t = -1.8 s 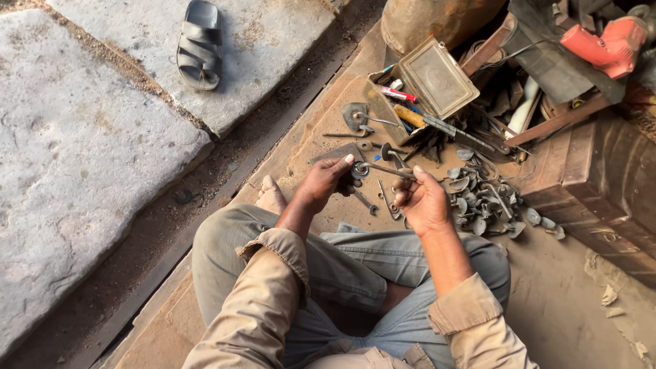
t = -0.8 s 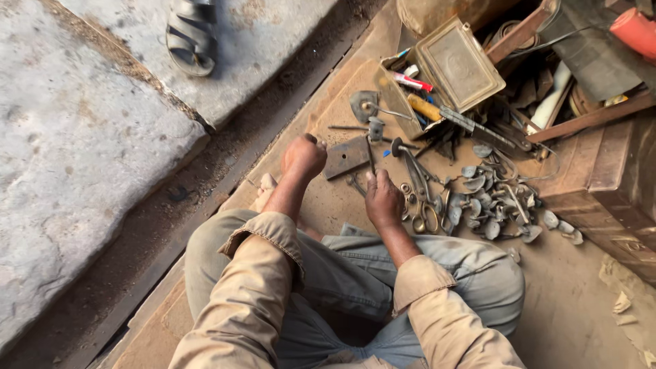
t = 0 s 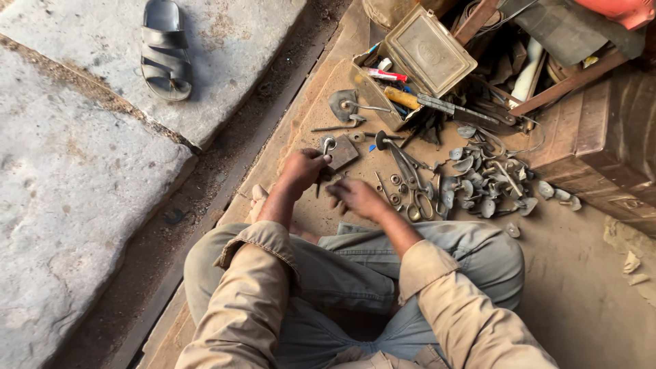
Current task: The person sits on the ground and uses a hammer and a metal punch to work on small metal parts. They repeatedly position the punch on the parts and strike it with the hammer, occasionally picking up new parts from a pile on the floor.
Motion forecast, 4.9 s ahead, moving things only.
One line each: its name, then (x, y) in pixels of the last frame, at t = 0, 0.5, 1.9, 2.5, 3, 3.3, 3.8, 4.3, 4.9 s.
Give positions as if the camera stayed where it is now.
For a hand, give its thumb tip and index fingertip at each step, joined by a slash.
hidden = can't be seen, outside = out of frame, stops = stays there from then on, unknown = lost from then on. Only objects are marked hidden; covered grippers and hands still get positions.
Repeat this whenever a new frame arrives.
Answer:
bent metal rod with small round disc: (323, 166) (320, 149) (335, 166) (331, 181) (326, 151) (333, 155) (328, 171) (328, 152) (335, 160)
double open-ended wrench: (354, 187) (352, 187) (359, 169) (352, 180) (342, 168) (340, 179) (350, 168) (349, 184) (345, 185)
left hand: (329, 156)/(330, 161) (320, 147)/(324, 154) (339, 171)/(336, 185) (332, 186)/(323, 193) (325, 150)/(331, 163) (331, 156)/(335, 168) (330, 173)/(322, 185) (330, 154)/(331, 166) (335, 161)/(338, 172)
right hand: (332, 188)/(331, 191) (360, 199)/(364, 193) (360, 170)/(365, 168) (355, 183)/(366, 182) (344, 172)/(338, 172) (340, 173)/(333, 173) (365, 169)/(361, 167) (351, 188)/(348, 189) (346, 180)/(342, 181)

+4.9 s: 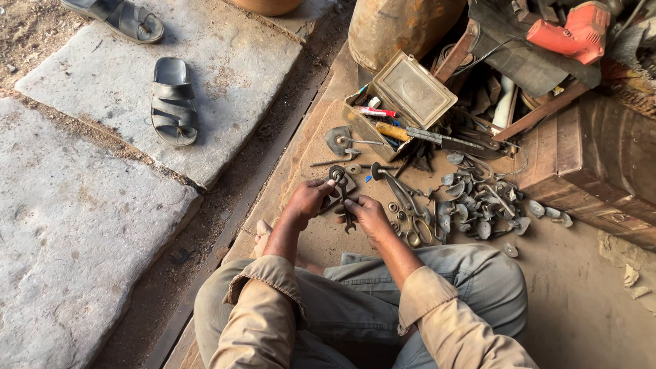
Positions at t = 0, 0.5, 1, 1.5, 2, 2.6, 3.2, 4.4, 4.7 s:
bent metal rod with small round disc: (332, 180) (333, 200) (331, 192) (333, 191) (332, 189) (331, 191) (331, 194) (309, 183) (306, 178)
double open-ended wrench: (345, 206) (352, 195) (353, 245) stops
left hand: (333, 181)/(337, 193) (334, 206)/(326, 209) (338, 194)/(331, 208) (340, 197)/(336, 206) (335, 196)/(330, 202) (334, 199)/(331, 202) (335, 202)/(332, 206) (310, 180)/(307, 181) (304, 171)/(302, 174)
right hand: (346, 201)/(342, 202) (365, 195)/(361, 192) (352, 199)/(349, 210) (343, 186)/(339, 191) (339, 184)/(337, 189) (340, 187)/(338, 191) (343, 190)/(336, 197) (316, 229)/(318, 224) (365, 216)/(374, 211)

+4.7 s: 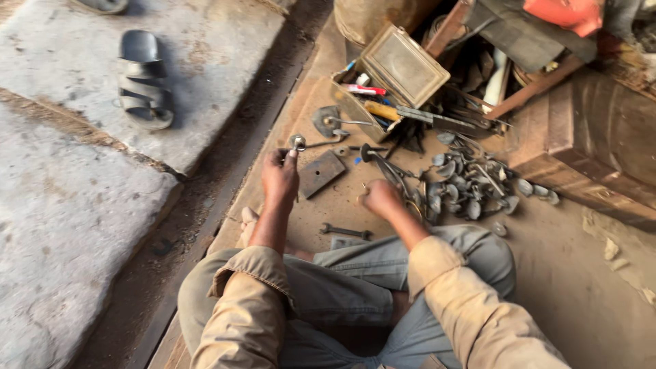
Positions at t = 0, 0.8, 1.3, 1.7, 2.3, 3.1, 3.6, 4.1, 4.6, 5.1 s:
bent metal rod with small round disc: (295, 157) (349, 146) (332, 157) (333, 157) (325, 149) (318, 151) (303, 148) (316, 142) (351, 124) (351, 124)
bent metal rod with wide grey plate: (491, 179) (491, 179) (491, 179) (491, 179) (491, 179) (491, 179) (491, 179) (491, 179) (518, 162) (536, 150)
left hand: (294, 148)/(291, 152) (285, 146)/(274, 143) (284, 139)/(269, 137) (285, 140)/(270, 138) (291, 130)/(283, 129) (320, 138)/(314, 139) (302, 132)/(297, 142) (306, 144)/(294, 147) (298, 157)/(277, 157) (281, 168)/(263, 169)
right hand: (358, 200)/(368, 194) (343, 166)/(344, 167) (343, 177)/(349, 182) (343, 178)/(351, 181) (329, 169)/(327, 180) (316, 178)/(315, 176) (357, 191)/(369, 177) (330, 173)/(330, 178) (495, 143)/(494, 140) (502, 172)/(505, 173)

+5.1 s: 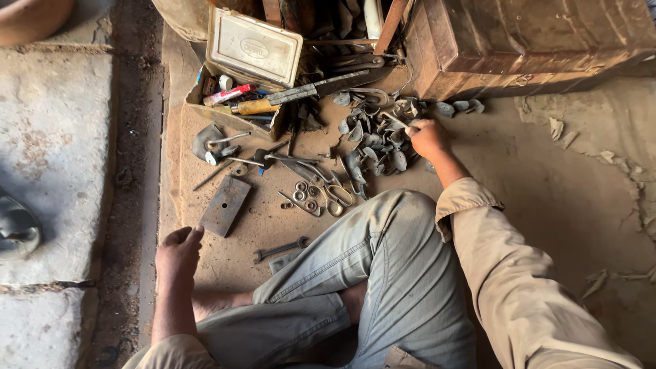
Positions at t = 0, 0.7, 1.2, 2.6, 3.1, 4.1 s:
bent metal rod with wide grey plate: (396, 121) (259, 161) (229, 198) (212, 215) (196, 217) (183, 206)
double open-ended wrench: (281, 249) (281, 249) (281, 249) (281, 249) (279, 247) (260, 187)
left hand: (202, 228)/(191, 231) (186, 194)/(180, 195) (217, 222)/(219, 220) (233, 201)/(239, 201) (227, 191)/(232, 193) (218, 187)/(226, 184)
right hand: (406, 127)/(410, 125) (296, 172)/(292, 166) (261, 204)/(269, 200) (256, 207)/(257, 220) (290, 240)/(294, 231) (269, 187)/(270, 188)

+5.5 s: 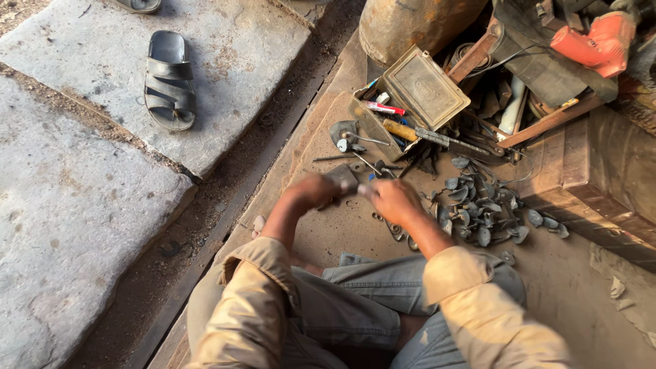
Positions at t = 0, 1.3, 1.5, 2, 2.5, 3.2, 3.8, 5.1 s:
bent metal rod with wide grey plate: (339, 184) (341, 169) (341, 177) (338, 172) (335, 167) (318, 173) (315, 182) (343, 171)
double open-ended wrench: (367, 190) (350, 188) (364, 179) (344, 176) (354, 194) (385, 179) (372, 210) (352, 243)
left hand: (351, 187)/(341, 203) (340, 166)/(342, 184) (345, 176)/(340, 194) (321, 194)/(316, 197) (333, 168)/(338, 184) (316, 178)/(316, 188) (309, 192)/(306, 193) (344, 175)/(345, 178)
right hand: (362, 186)/(374, 198) (350, 187)/(347, 186) (362, 183)/(362, 178) (355, 174)/(352, 172) (354, 189)/(351, 187) (379, 181)/(380, 177) (365, 213)/(368, 211) (351, 168)/(346, 172)

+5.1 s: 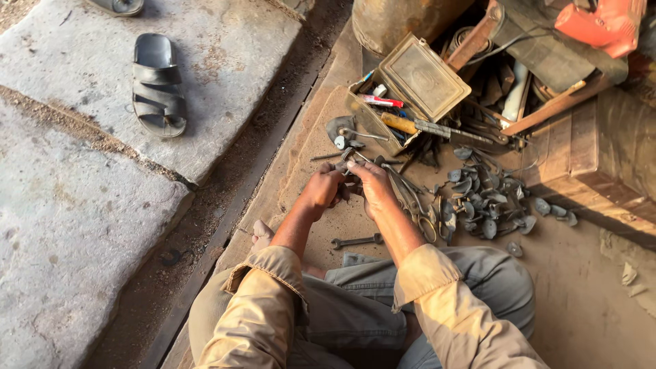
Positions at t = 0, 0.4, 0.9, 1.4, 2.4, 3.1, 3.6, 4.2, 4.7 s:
bent metal rod with wide grey plate: (342, 167) (346, 164) (336, 182) (346, 183) (344, 187) (345, 191) (345, 186) (338, 177) (326, 178)
left hand: (343, 172)/(344, 174) (353, 161)/(345, 161) (329, 155)/(329, 170) (334, 159)/(341, 165) (309, 176)/(299, 166) (304, 183)/(301, 174) (316, 168)/(313, 162) (341, 165)/(338, 159) (318, 150)/(310, 145)
right hand: (350, 163)/(345, 168) (349, 172)/(350, 168) (357, 215)/(365, 210) (370, 191)/(362, 196) (350, 202)/(354, 205) (355, 202)/(356, 210) (353, 202)/(348, 214) (339, 184)/(336, 187) (366, 218)/(371, 216)

